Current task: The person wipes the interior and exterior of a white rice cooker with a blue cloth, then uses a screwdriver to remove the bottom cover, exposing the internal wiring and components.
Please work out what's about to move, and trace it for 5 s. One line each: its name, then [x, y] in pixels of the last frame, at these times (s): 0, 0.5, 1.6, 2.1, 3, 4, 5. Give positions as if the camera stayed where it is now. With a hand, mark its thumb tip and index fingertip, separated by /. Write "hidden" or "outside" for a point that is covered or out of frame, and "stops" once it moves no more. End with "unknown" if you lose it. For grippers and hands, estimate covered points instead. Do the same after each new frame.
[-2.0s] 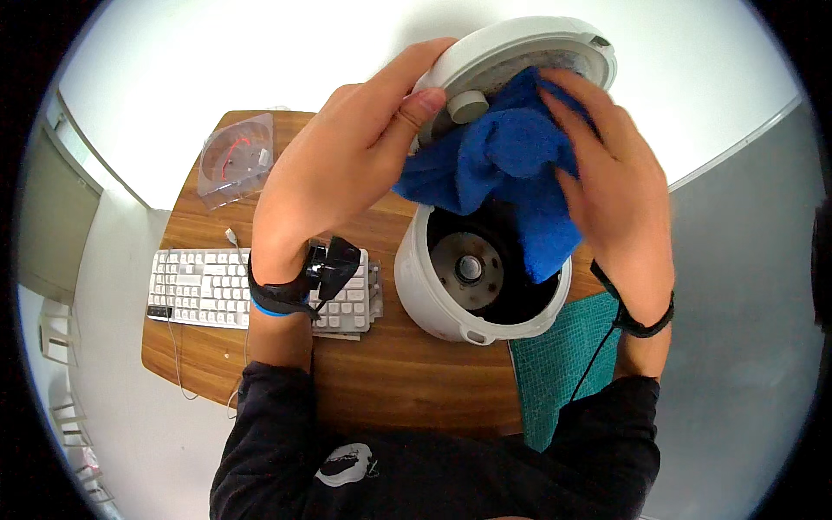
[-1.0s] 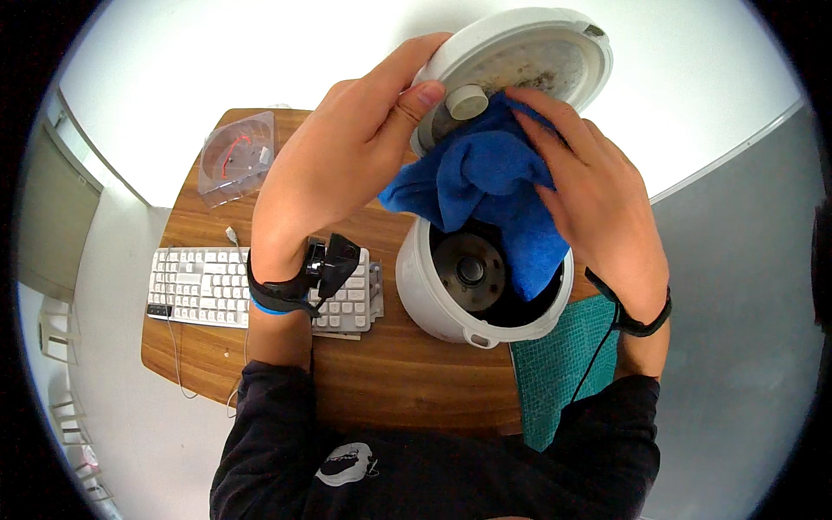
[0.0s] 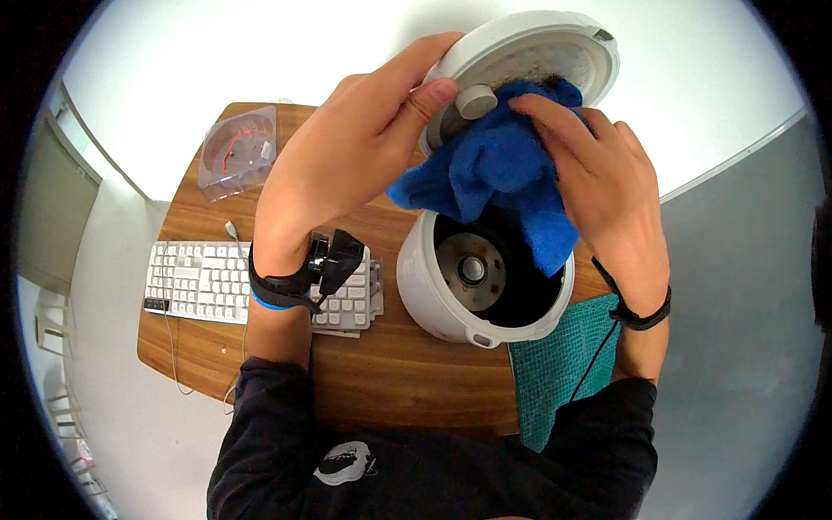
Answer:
white rice cooker: [485, 244] [483, 245] [483, 246] [483, 246] [479, 261] [446, 278] [485, 248]
blue cloth: [502, 166] [501, 179] [513, 164] [520, 168] [506, 176] [443, 229] [496, 274]
left hand: [448, 85]/[461, 50] [452, 88]/[465, 50] [449, 90]/[465, 42] [453, 89]/[476, 41] [457, 93]/[477, 44] [462, 120]/[488, 62] [449, 125]/[477, 68]
right hand: [554, 142]/[533, 109] [550, 172]/[547, 134] [584, 168]/[546, 85] [598, 160]/[575, 96] [594, 144]/[573, 112] [503, 214]/[482, 183] [510, 279]/[469, 291]

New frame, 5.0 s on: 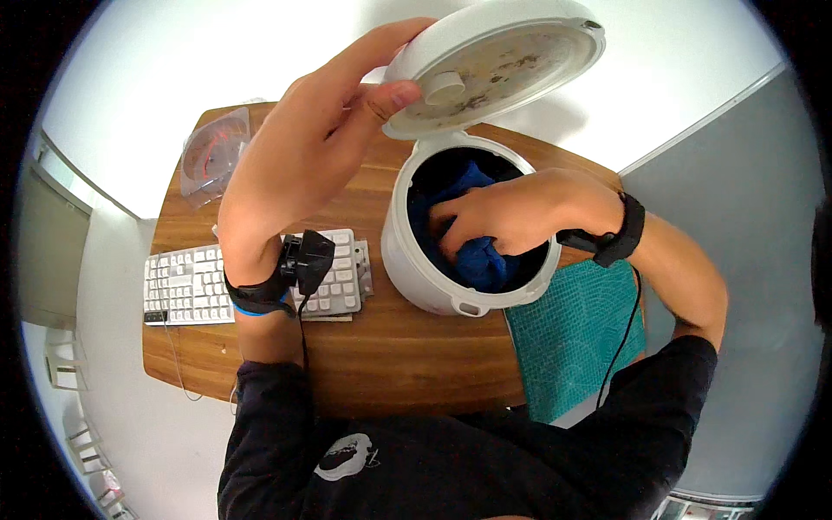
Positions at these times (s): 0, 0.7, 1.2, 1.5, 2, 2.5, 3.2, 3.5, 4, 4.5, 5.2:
white rice cooker: [462, 214] [480, 213] [500, 203] [491, 204] [484, 205] stops
blue cloth: [476, 240] [600, 160] [584, 225] stops
left hand: [403, 94]/[426, 35] [415, 136]/[461, 76] [423, 228]/[446, 178] [425, 238]/[440, 195] [426, 245]/[437, 205] [431, 242]/[439, 202] [410, 248]/[439, 210] [405, 249]/[438, 214] [404, 248]/[441, 215] [403, 249]/[441, 214] [404, 262]/[443, 218]
right hand: [497, 245]/[455, 262] [637, 192]/[628, 160] [566, 251]/[569, 139] [552, 276]/[541, 149] [552, 274]/[538, 160] [548, 271]/[531, 165] [542, 279]/[523, 186] [543, 280]/[522, 187] [540, 277]/[521, 190] [538, 275]/[521, 191] [538, 273]/[523, 180]

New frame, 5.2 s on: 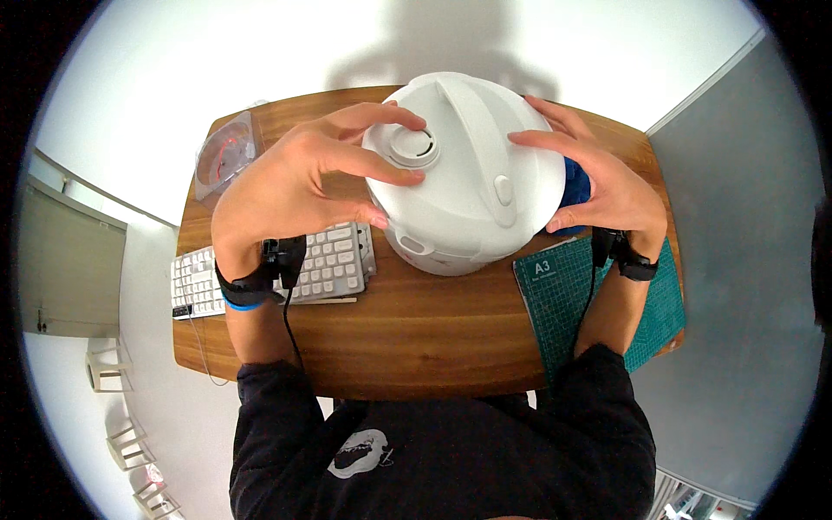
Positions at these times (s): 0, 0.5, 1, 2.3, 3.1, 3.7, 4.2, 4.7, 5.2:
white rice cooker: [463, 173] [455, 169] [408, 149] [377, 119] [373, 115] [368, 112] [365, 110] [374, 133] [375, 134]
left hand: [381, 236]/[417, 186] [386, 231]/[404, 172] [319, 164]/[337, 119] [303, 125]/[294, 83] [305, 121]/[281, 74] [308, 125]/[276, 78] [303, 120]/[273, 90] [305, 123]/[292, 102] [303, 124]/[292, 104]
right hand: [545, 241]/[514, 137] [523, 245]/[523, 101] [471, 162]/[498, 57] [442, 171]/[458, 76] [442, 180]/[459, 76] [439, 173]/[461, 103] [440, 165]/[451, 86] [448, 161]/[460, 100] [446, 162]/[458, 100]

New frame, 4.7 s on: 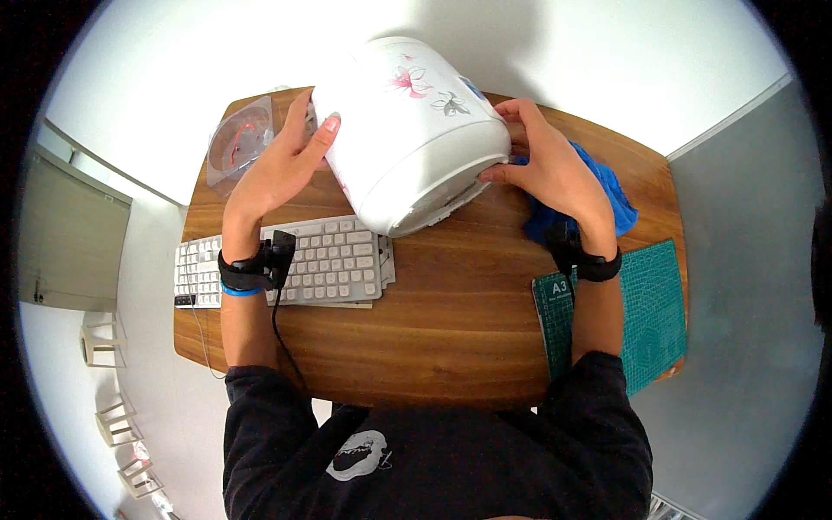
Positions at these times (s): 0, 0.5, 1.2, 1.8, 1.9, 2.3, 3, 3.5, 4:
left hand: [334, 117]/[318, 92] [332, 118]/[318, 95] [322, 138]/[303, 89] [388, 229]/[377, 107] [388, 231]/[376, 108] [381, 230]/[386, 108] [379, 231]/[388, 111] [385, 235]/[379, 110] [383, 230]/[390, 113]
right hand: [479, 173]/[496, 111] [477, 174]/[495, 111] [472, 173]/[478, 107] [470, 174]/[474, 112] [470, 174]/[473, 112] [471, 173]/[470, 111] [471, 173]/[472, 112] [472, 172]/[483, 107] [475, 171]/[477, 112]

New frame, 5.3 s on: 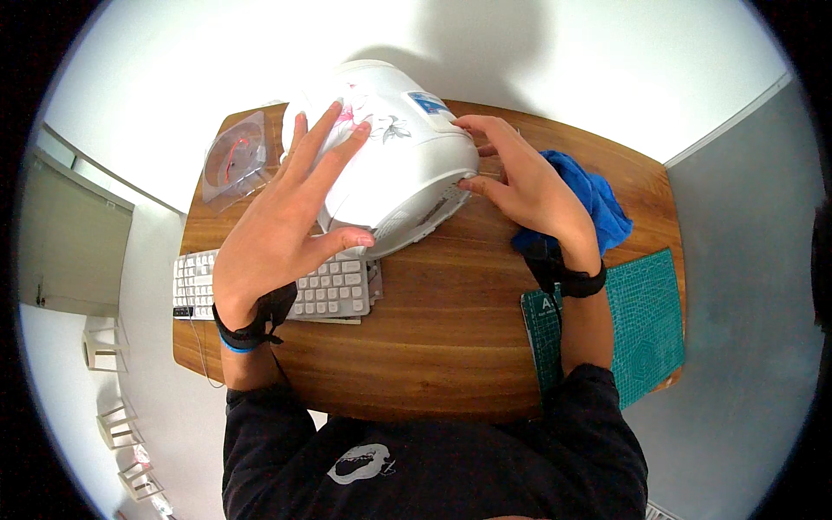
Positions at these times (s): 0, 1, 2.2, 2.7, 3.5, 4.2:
white rice cooker: [382, 156] [382, 156] [376, 159] [384, 153] [368, 153] [361, 157]
blue cloth: [588, 201] [588, 201] [588, 201] [559, 196] [498, 189] [426, 133]
right hand: [462, 183]/[455, 119] [465, 181]/[452, 116] [489, 177]/[504, 98] [565, 180]/[563, 137] [499, 175]/[483, 137] [453, 152]/[439, 73]

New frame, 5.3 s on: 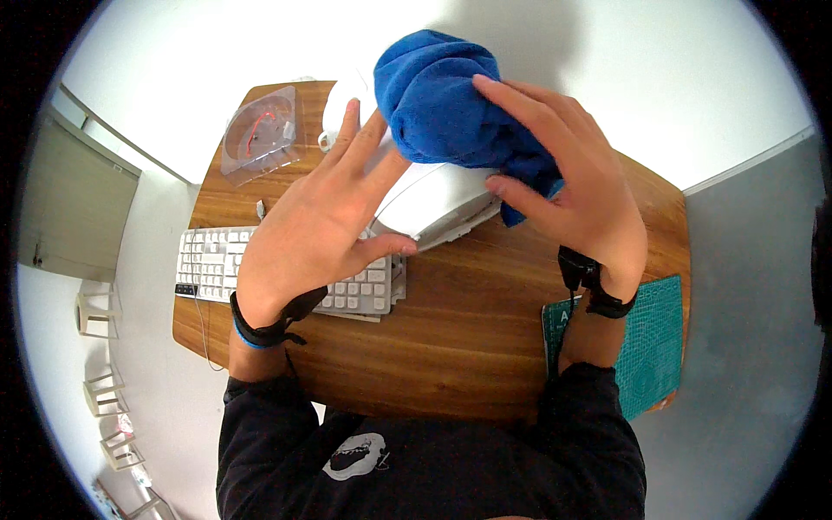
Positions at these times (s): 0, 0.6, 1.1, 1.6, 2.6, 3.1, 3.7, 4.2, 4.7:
white rice cooker: [419, 169] [430, 148] [429, 149] [424, 149] [425, 146] [438, 145] [449, 144] [459, 141] [469, 134]
blue cloth: [458, 114] [527, 178] [531, 162] [495, 97] [521, 200] [527, 163] [512, 127] [516, 125] [534, 128]
left hand: [398, 244]/[423, 131] [401, 244]/[433, 129] [400, 245]/[437, 130] [403, 246]/[432, 133] [378, 234]/[399, 111] [399, 228]/[439, 129] [463, 206]/[440, 109] [444, 211]/[438, 104] [443, 216]/[400, 106]
right hand: [498, 173]/[485, 80] [518, 121]/[532, 115] [534, 130]/[533, 88] [505, 138]/[481, 93] [533, 138]/[521, 118] [536, 153]/[516, 110] [526, 204]/[495, 132] [526, 214]/[498, 123] [533, 209]/[524, 90]

